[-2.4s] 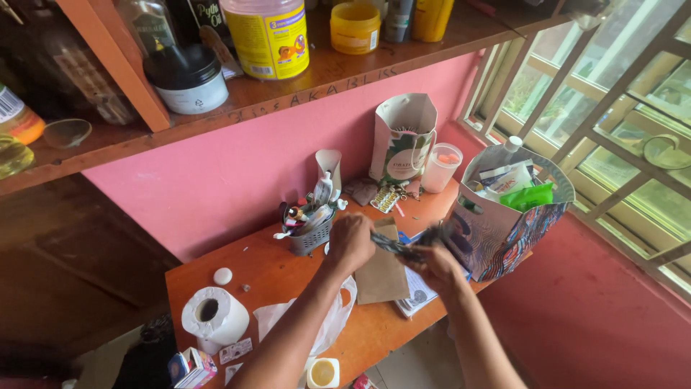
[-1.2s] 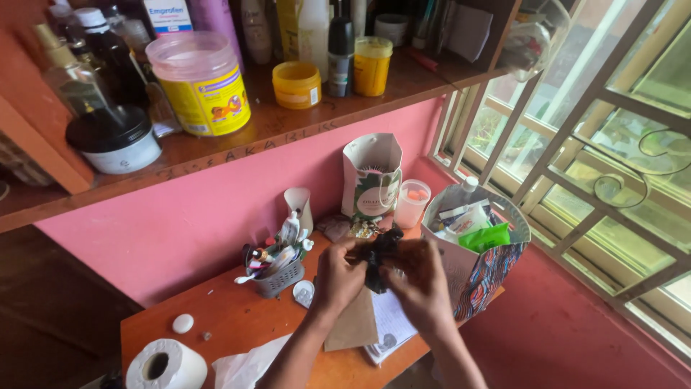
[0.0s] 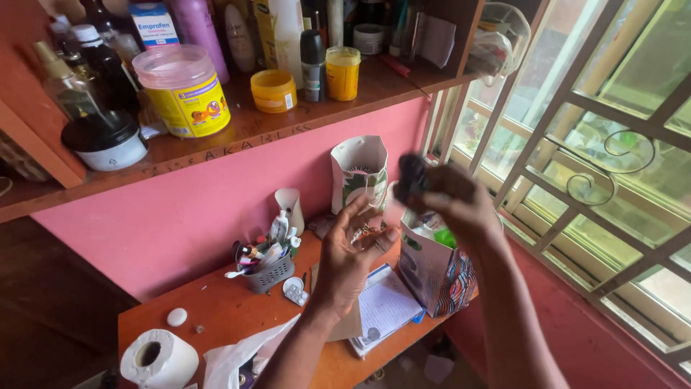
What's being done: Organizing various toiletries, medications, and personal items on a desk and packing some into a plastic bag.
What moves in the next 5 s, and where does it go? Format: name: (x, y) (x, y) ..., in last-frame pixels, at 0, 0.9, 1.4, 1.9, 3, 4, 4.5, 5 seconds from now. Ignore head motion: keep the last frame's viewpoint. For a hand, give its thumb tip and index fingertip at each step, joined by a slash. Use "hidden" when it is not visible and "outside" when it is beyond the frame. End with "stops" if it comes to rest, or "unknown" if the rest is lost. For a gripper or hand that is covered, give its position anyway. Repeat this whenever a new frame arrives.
crumpled black plastic bag: (410, 178) (430, 57) (430, 57) (430, 57) hidden hidden hidden hidden
translucent cup with pink sponges: (393, 207) (393, 207) (393, 207) (398, 207) (306, 266) (212, 305) (188, 291) (127, 290)
toilet paper roll: (158, 360) (158, 360) (158, 360) (158, 360) (158, 360) (150, 349) (154, 349) (144, 352)
left hand: (393, 234)/(373, 198) (371, 220)/(376, 201) (363, 226)/(362, 221) (348, 244)/(344, 237) (300, 276)/(302, 268) (134, 343)/(107, 339) (153, 361)/(118, 325) (141, 364)/(109, 334)
right hand: (426, 197)/(423, 178) (381, 200)/(385, 190) (367, 208)/(383, 202) (365, 219)/(380, 215) (328, 280)/(322, 273) (223, 305)/(222, 288) (200, 297)/(204, 282) (139, 286)/(134, 277)

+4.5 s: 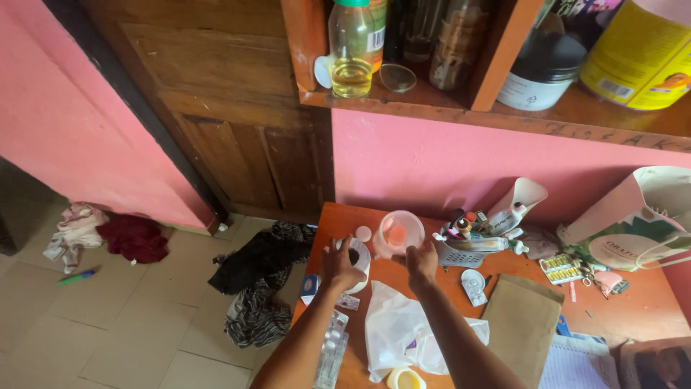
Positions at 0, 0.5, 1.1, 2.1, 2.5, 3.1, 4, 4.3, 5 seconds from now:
translucent cup with pink sponges: (398, 236) (354, 203) (386, 240) stops
toilet paper roll: (354, 264) (347, 262) (340, 244) stops
white plastic bag: (408, 335) (408, 335) (408, 335) (422, 336) (413, 332) (428, 339) (388, 327) (388, 324) (413, 328)
small white cap: (363, 233) (363, 233) (363, 233) (414, 252) (440, 261) hidden hidden hidden hidden
left hand: (360, 279)/(348, 233) (353, 276)/(342, 236) (347, 253)/(332, 219) (389, 315)/(383, 311) (446, 326)/(418, 306) (445, 338)/(440, 322) (389, 304)/(396, 286) (388, 307)/(391, 296) (389, 315)/(394, 287)
right hand: (411, 250)/(416, 236) (368, 208)/(365, 197) (402, 243)/(402, 241) (371, 283)/(391, 276) (441, 258)/(443, 250) (469, 337)/(469, 330) (423, 324)/(409, 317) (425, 274)/(419, 289) (438, 282)/(434, 273)

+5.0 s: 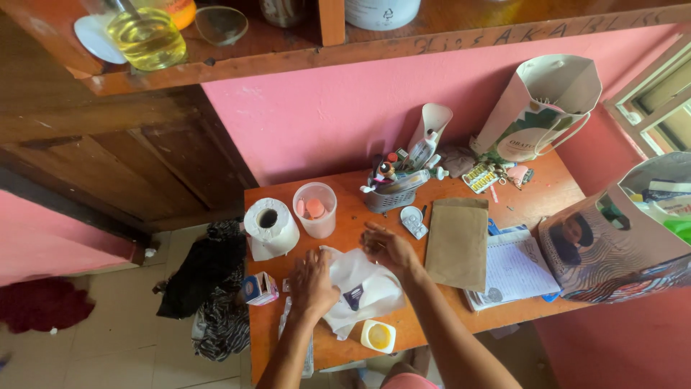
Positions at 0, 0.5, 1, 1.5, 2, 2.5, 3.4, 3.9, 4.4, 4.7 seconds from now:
round white lid: (410, 216) (410, 216) (410, 216) (410, 216) (410, 216) (410, 216) (411, 230) (430, 228) (453, 216) (455, 211)
small silver blister pack of white pills: (416, 227) (416, 227) (414, 226) (413, 217) (411, 205) (298, 290) hidden hidden hidden hidden
left hand: (334, 286)/(330, 256) (330, 249)/(328, 252) (352, 263)/(345, 249) (358, 259)/(355, 251) (331, 231)/(332, 237) (289, 270)/(295, 281) (342, 253)/(338, 241) (398, 209)/(413, 210) (420, 203)/(432, 208) (424, 196)/(429, 197)
right hand: (374, 232)/(369, 225) (361, 268)/(357, 267) (412, 231)/(411, 222) (407, 261)/(401, 246) (414, 207)/(414, 197) (348, 225)/(349, 219) (404, 245)/(411, 217) (435, 259)/(437, 205) (467, 243)/(454, 191) (479, 207)/(458, 203)

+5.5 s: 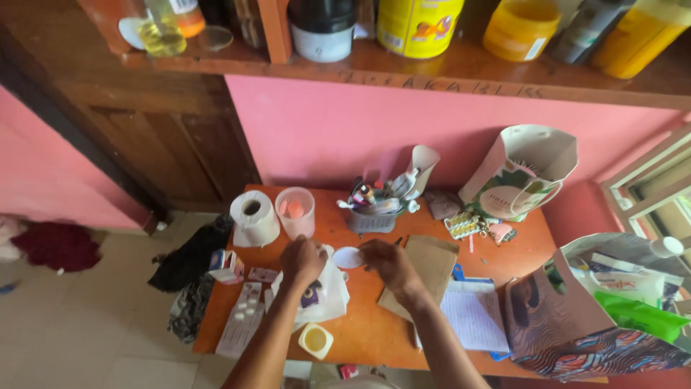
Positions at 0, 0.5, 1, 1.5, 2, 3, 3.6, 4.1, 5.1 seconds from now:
white plastic bag: (315, 292) (312, 293) (325, 288) (375, 264) stops
round white lid: (348, 257) (358, 261) (368, 264) (378, 267) hidden hidden hidden hidden hidden
small pink packet: (501, 231) (501, 231) (501, 231) (501, 231) (501, 231) (462, 242) (364, 213) (300, 199) hidden
bunch of keys: (483, 225) (483, 225) (483, 225) (483, 225) (483, 225) (439, 243) (448, 232) stops
left hand: (322, 252)/(315, 249) (321, 270)/(300, 244) (308, 261)/(304, 256) (363, 253)/(350, 236) (459, 287)/(460, 270) (447, 265)/(447, 258) (360, 218)/(358, 214) (293, 200)/(292, 187) (440, 235)/(442, 215)
right hand: (364, 257)/(359, 252) (329, 276)/(348, 245) (346, 260)/(343, 269) (406, 243)/(410, 239) (463, 239)/(486, 214) (451, 242)/(472, 248) (358, 226)/(357, 215) (363, 216)/(363, 210) (470, 229)/(477, 224)

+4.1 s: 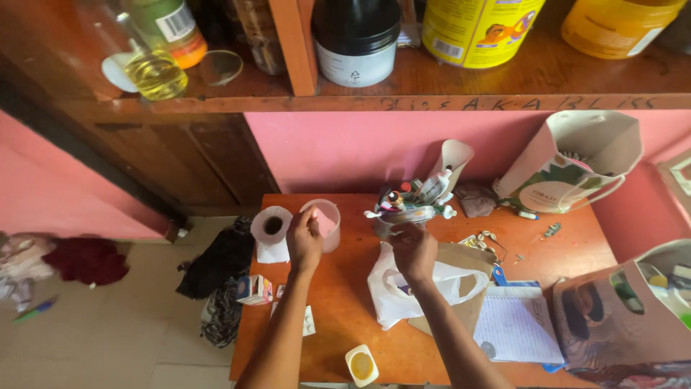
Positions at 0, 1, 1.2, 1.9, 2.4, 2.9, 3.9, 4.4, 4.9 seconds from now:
small dark tube with white tip: (525, 214) (525, 214) (525, 214) hidden hidden (453, 210) (255, 33) (258, 45) (237, 43)
left hand: (313, 220)/(312, 206) (486, 258)/(487, 234) (495, 276)/(494, 253) (487, 265)/(481, 248) (481, 256)/(478, 239) (482, 216)/(470, 200) (246, 49)/(225, 10) (262, 64)/(252, 40) (249, 127)/(233, 115)
right hand: (393, 236)/(393, 228) (510, 236)/(517, 229) (509, 239)/(514, 223) (506, 243)/(503, 228) (513, 240)/(514, 238) (479, 214)/(467, 208) (434, 215)/(423, 213) (461, 225)/(454, 227) (500, 240)/(496, 237)

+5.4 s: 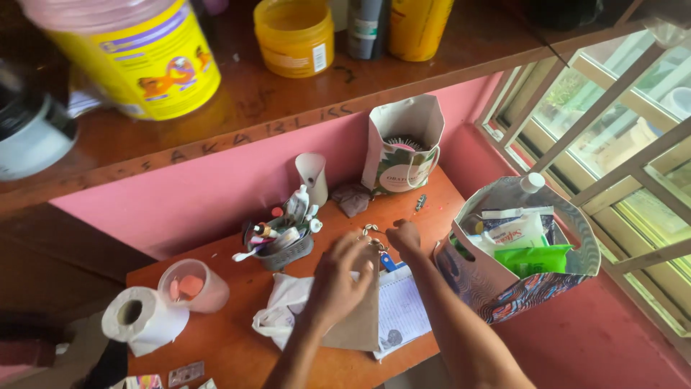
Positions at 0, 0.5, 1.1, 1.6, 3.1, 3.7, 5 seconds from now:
white plastic bag: (289, 309) (289, 309) (322, 302) (318, 309) (299, 293) (316, 310) (316, 310)
small green foil wrapper: (420, 202) (420, 202) (385, 232) (325, 289) hidden hidden hidden
small purple-grey cloth: (352, 199) (352, 199) (352, 199) (352, 199) (368, 226) (358, 240) (346, 265)
left hand: (364, 261)/(361, 237) (355, 296)/(353, 279) (326, 278)/(322, 265) (313, 298)/(310, 285) (340, 274)/(337, 266) (353, 236)/(349, 231) (339, 239)/(338, 244)
right hand: (391, 227)/(394, 220) (403, 229)/(412, 217) (392, 230)/(388, 230) (331, 283)/(325, 279) (379, 229)/(380, 227) (394, 235)/(375, 236) (342, 260)/(346, 237)

